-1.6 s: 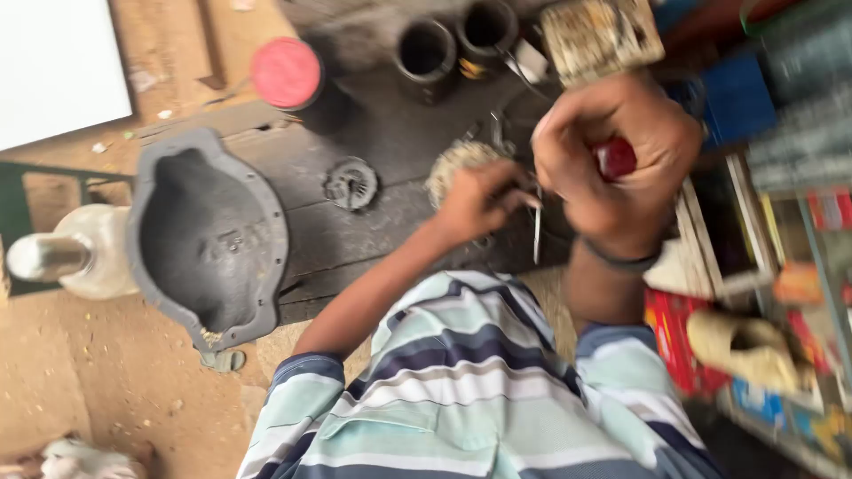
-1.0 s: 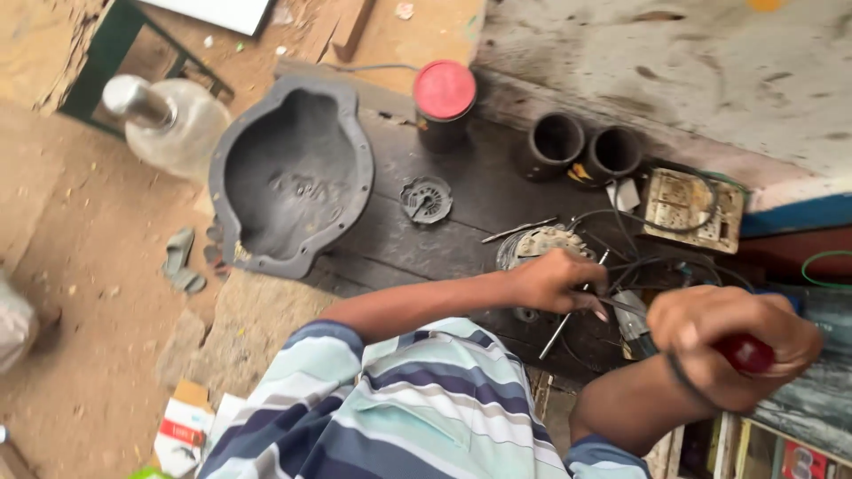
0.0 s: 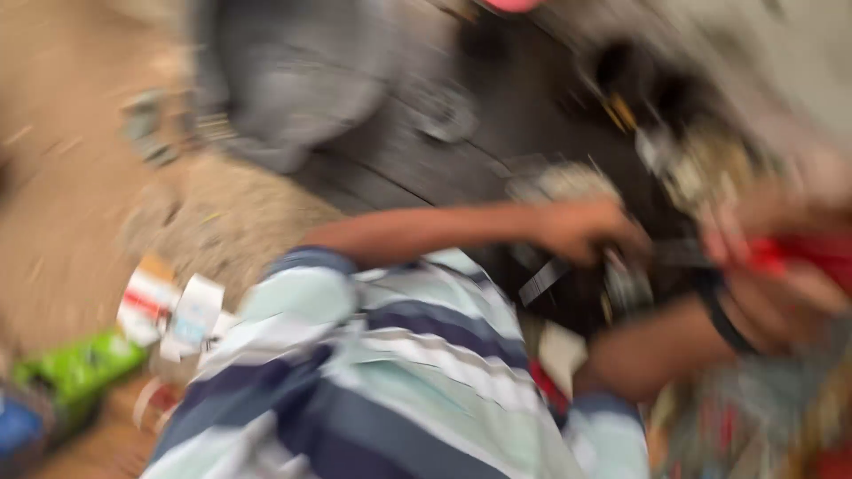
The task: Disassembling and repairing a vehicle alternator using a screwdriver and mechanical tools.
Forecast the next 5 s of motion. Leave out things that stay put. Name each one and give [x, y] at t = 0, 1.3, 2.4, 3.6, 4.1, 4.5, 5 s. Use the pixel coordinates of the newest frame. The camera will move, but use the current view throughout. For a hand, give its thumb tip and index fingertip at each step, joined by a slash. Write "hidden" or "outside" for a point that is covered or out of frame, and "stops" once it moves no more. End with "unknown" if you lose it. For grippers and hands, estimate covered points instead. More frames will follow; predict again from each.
red-handled screwdriver: [759, 253] [720, 265] [716, 262] [735, 271] [798, 363] [730, 317] [606, 212]
left hand: [593, 259]/[647, 263] [603, 232]/[626, 221] [595, 234]/[605, 224] [570, 233]/[597, 222] [594, 227]/[620, 218] unknown
right hand: [795, 267]/[810, 98] [657, 229]/[671, 234] [666, 234]/[678, 242] [704, 254]/[715, 256] [782, 334]/[787, 338] [710, 303]/[709, 297] [569, 213]/[569, 213]

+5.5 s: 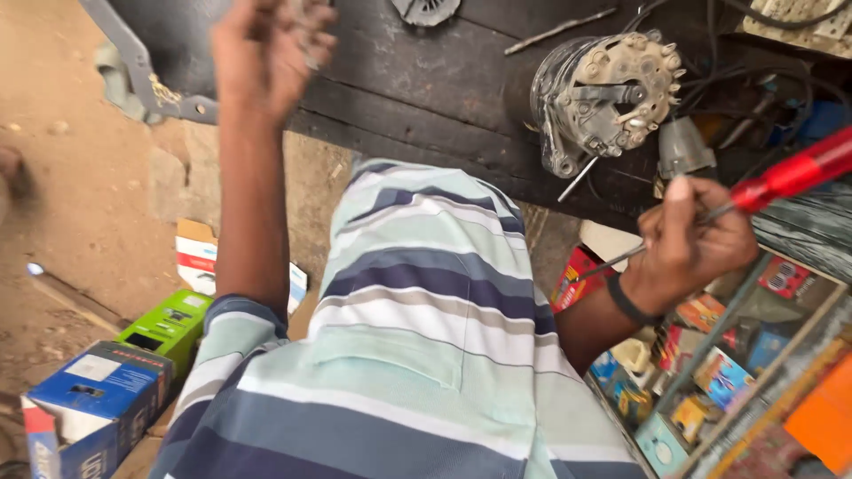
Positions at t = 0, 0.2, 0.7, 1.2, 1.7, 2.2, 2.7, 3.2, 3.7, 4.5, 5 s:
red-handled screwdriver: [745, 198] [542, 159] [584, 212] [735, 281] [750, 224] [748, 199] [762, 214] [745, 214] [744, 217] [731, 211] [690, 226]
metal alternator: [606, 96] [606, 96] [606, 96] [606, 96] [626, 121] [625, 127] [616, 119] [601, 132] [603, 142] [625, 133] [632, 127]
long thin metal bolt: [306, 40] [420, 90] [241, 31] [210, 31] stops
left hand: outside [406, 76]/[434, 65] [241, 35]/[260, 14] [356, 41]/[353, 18] [578, 139]/[585, 114] [579, 138]/[584, 120] [559, 140]/[569, 122] [569, 191]/[599, 60] [557, 189]/[613, 79] [570, 147]/[634, 150] [560, 160]/[633, 177]
right hand: [671, 183]/[669, 188] [516, 185]/[521, 175] [544, 219]/[540, 221] [680, 233]/[693, 227] [704, 178]/[705, 178] [696, 161]/[698, 160] [708, 165]/outside outside outside/[734, 242] [765, 264]/[814, 196] [732, 371]/[683, 328]

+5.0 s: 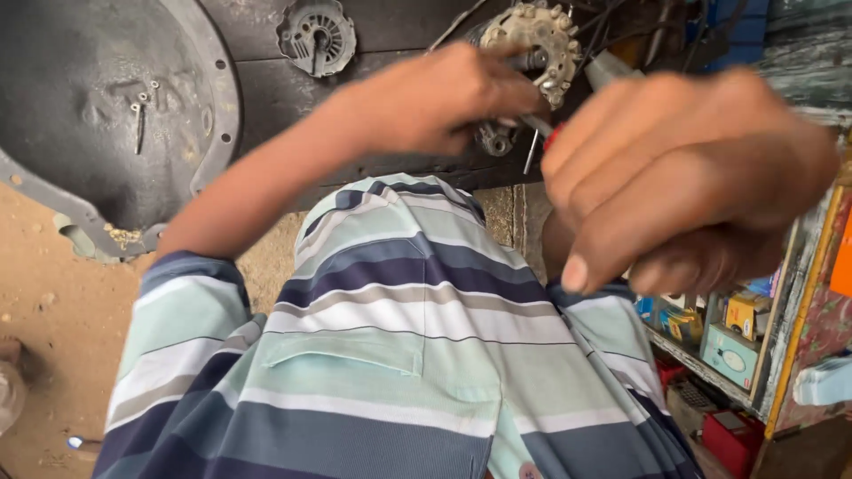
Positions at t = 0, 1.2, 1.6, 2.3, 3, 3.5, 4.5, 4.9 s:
red-handled screwdriver: [555, 137] [738, 78] [725, 58] [736, 110] [748, 112] [708, 91] [700, 87] [709, 64]
metal alternator: [526, 64] hidden [520, 73] [527, 77] [539, 73] [541, 73] [534, 69] [532, 70]
right hand: [644, 262]/[590, 238] [723, 65]/[715, 56] [699, 57]/[704, 47] [698, 102]/[710, 89] [717, 102]/[724, 92] [673, 78]/[679, 71] [660, 76]/[665, 74] [676, 57]/[677, 52]

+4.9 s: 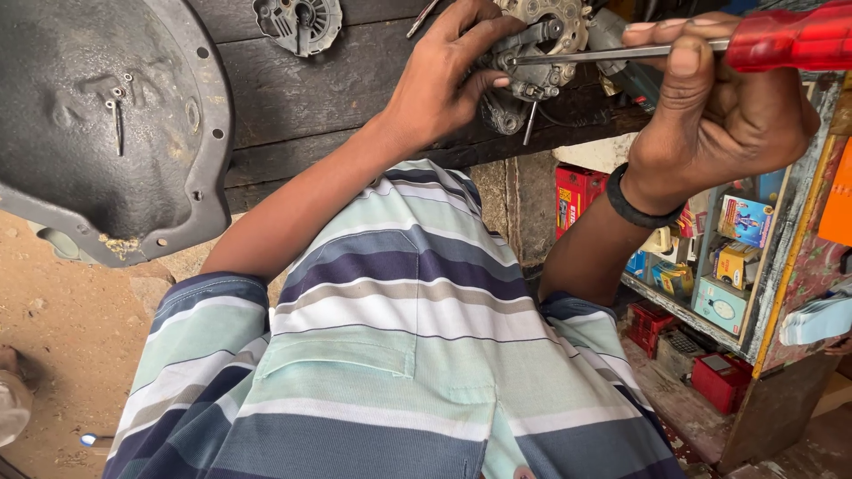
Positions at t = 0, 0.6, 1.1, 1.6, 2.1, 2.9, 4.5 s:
red-handled screwdriver: [732, 44] [747, 35] [756, 29] [611, 30] [601, 37] [613, 34] [646, 128]
metal alternator: [527, 53] [528, 54] [537, 54] [545, 54] [543, 60] [545, 63] [504, 71]
left hand: [506, 82]/[519, 24] [506, 81]/[520, 26] [508, 69]/[520, 26] [520, 72]/[527, 38] [509, 58]/[527, 40] [510, 86]/[524, 49] [482, 125]/[501, 26]
right hand: [694, 38]/[694, 29] [707, 34]/[702, 19] [726, 20]/outside outside [661, 6]/[686, 10] [672, 6]/[674, 5] [733, 168]/[795, 184]

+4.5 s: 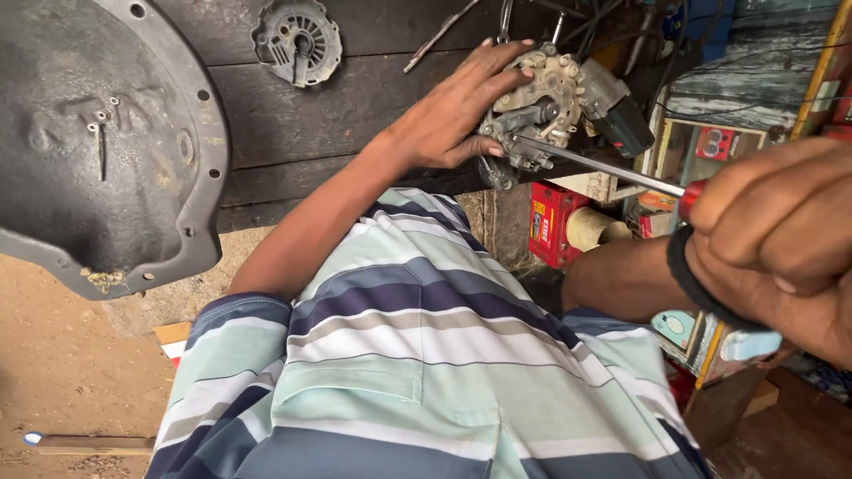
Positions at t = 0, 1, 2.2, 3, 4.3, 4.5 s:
red-handled screwdriver: [686, 196] [756, 141] [718, 127] [702, 148] [705, 152] [769, 163]
metal alternator: [530, 113] [563, 124] [588, 133] [569, 122] [547, 111] [553, 107]
left hand: [506, 161]/[529, 71] [592, 145]/[585, 124] [590, 166]/[615, 109] [559, 139]/[579, 127] [508, 122]/[533, 110] [512, 125]/[540, 119]
right hand: [767, 243]/[810, 254] [816, 168]/[811, 106] [644, 141]/[703, 127] [643, 136]/[665, 132] [648, 141]/[680, 144] [677, 153]/[719, 162]

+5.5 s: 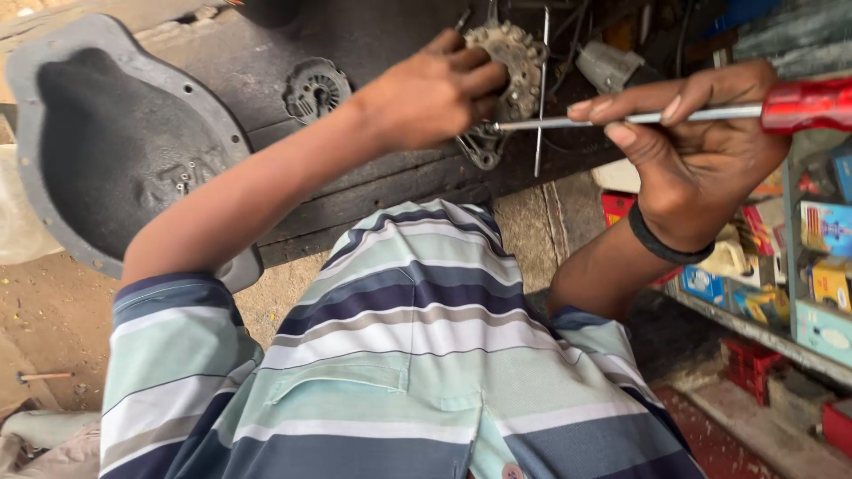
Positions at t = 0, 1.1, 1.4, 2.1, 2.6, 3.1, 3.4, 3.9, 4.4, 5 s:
red-handled screwdriver: [752, 112] [707, 100] [696, 98] [685, 84] [693, 87] [690, 98] [656, 86] [681, 73] [711, 125] [654, 59]
metal alternator: [495, 88] [489, 92] [488, 93] [492, 92] [493, 98] [493, 100] [493, 97] [493, 99] [495, 106] [486, 103]
left hand: [458, 122]/[486, 103] [458, 121]/[482, 104] [438, 126]/[481, 107] [461, 119]/[483, 105] [451, 130]/[477, 117] [461, 129]/[479, 112] [464, 127]/[480, 113] [460, 133]/[475, 116] [446, 133]/[485, 114] [442, 146]/[479, 121]
right hand: [616, 112]/[681, 107] [600, 105]/[644, 103] [590, 105]/[631, 103] [582, 99]/[613, 93] [590, 101]/[623, 100] [590, 110]/[624, 104] [567, 109]/[585, 103] [645, 71]/[790, 44] [679, 90]/[690, 120] [726, 94]/[711, 0]

